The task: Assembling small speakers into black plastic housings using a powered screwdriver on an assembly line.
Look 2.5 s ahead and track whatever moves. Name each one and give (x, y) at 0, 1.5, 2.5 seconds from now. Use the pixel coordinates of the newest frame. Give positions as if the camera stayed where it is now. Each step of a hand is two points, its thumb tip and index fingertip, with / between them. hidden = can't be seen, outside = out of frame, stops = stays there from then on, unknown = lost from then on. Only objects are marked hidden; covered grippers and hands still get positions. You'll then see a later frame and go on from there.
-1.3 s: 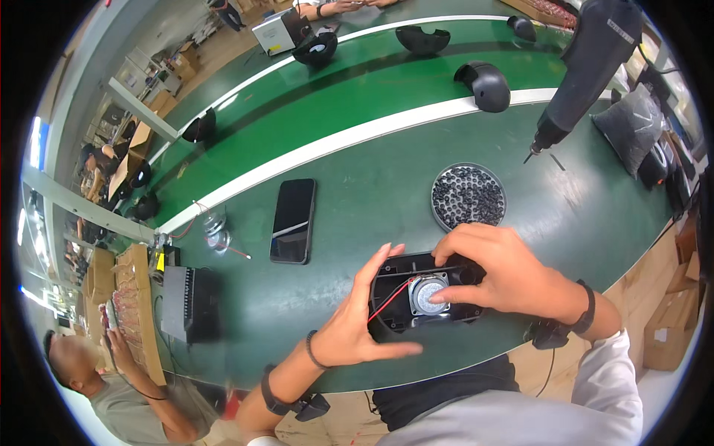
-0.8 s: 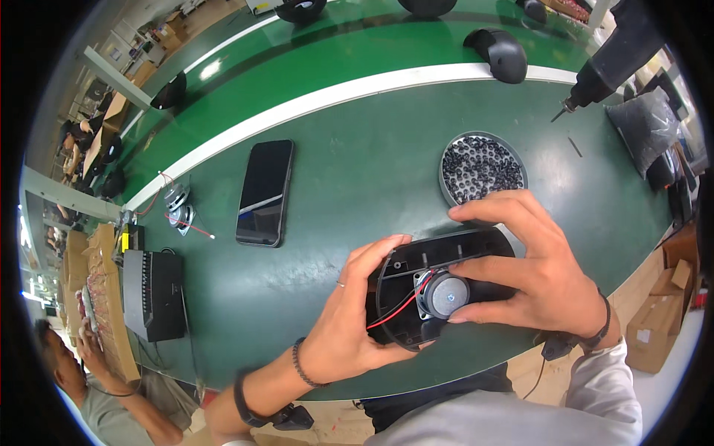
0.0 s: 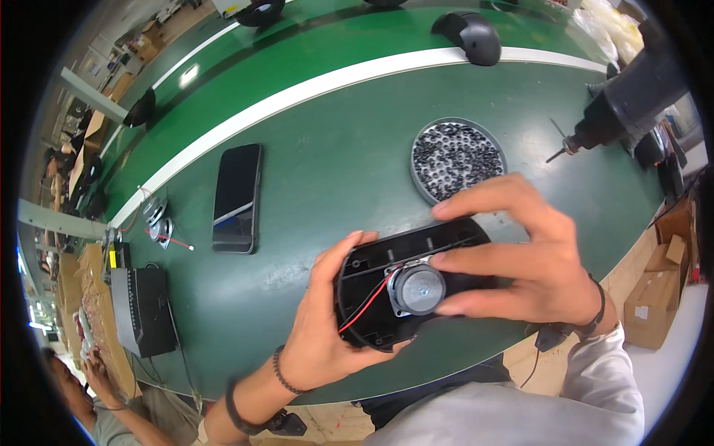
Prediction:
right hand: (455, 309)/(450, 254) (448, 307)/(453, 262) (628, 217)/(627, 185)

